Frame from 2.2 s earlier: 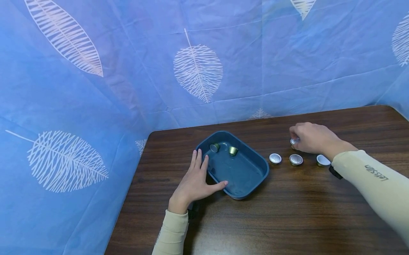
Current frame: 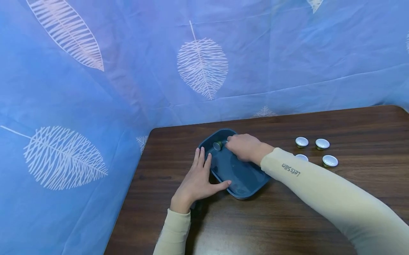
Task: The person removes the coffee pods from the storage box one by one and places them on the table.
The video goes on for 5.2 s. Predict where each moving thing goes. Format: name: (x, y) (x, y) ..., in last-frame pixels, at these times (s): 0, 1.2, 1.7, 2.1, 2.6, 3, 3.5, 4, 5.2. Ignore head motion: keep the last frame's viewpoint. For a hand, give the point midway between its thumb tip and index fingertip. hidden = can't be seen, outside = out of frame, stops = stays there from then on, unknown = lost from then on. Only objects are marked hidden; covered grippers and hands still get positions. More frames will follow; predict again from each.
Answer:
gold coffee pod with silver lid: hidden (237, 154) (245, 139) (261, 134) (272, 134) (277, 137) (278, 139) (277, 140) (277, 143)
right hand: (237, 153) (239, 154) (246, 142) (262, 136) (274, 135) (280, 139) (281, 143) (281, 145) (271, 135)

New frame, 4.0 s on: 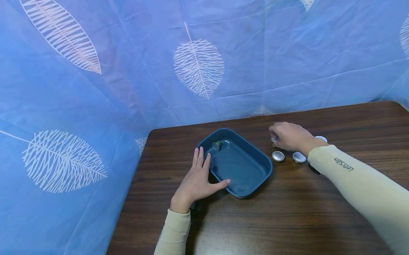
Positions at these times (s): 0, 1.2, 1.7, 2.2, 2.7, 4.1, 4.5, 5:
gold coffee pod with silver lid: (217, 145) (217, 145) (217, 145) (217, 145) (217, 145) hidden hidden (221, 153)
right hand: (279, 143) (269, 134) (246, 140) (230, 144) (221, 147) (219, 151) stops

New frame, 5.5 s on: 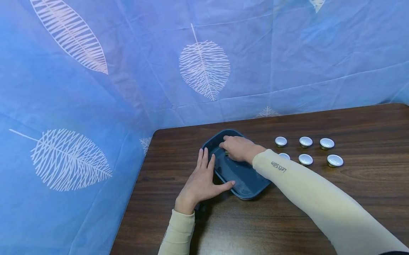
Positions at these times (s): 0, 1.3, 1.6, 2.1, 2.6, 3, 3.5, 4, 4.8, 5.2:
gold coffee pod with silver lid: (227, 153) (228, 151) (231, 146) (254, 125) (279, 116) (294, 118) (302, 120) (303, 124) stops
right hand: (228, 152) (230, 152) (232, 147) (257, 129) (283, 119) (297, 122) (305, 124) (308, 127) (307, 130) (307, 126)

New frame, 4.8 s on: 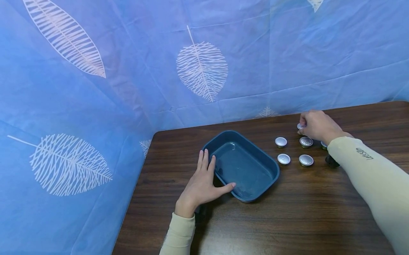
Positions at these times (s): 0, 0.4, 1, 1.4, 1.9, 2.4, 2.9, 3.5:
right hand: (306, 131) (307, 126) (309, 142) (308, 146) (311, 130) stops

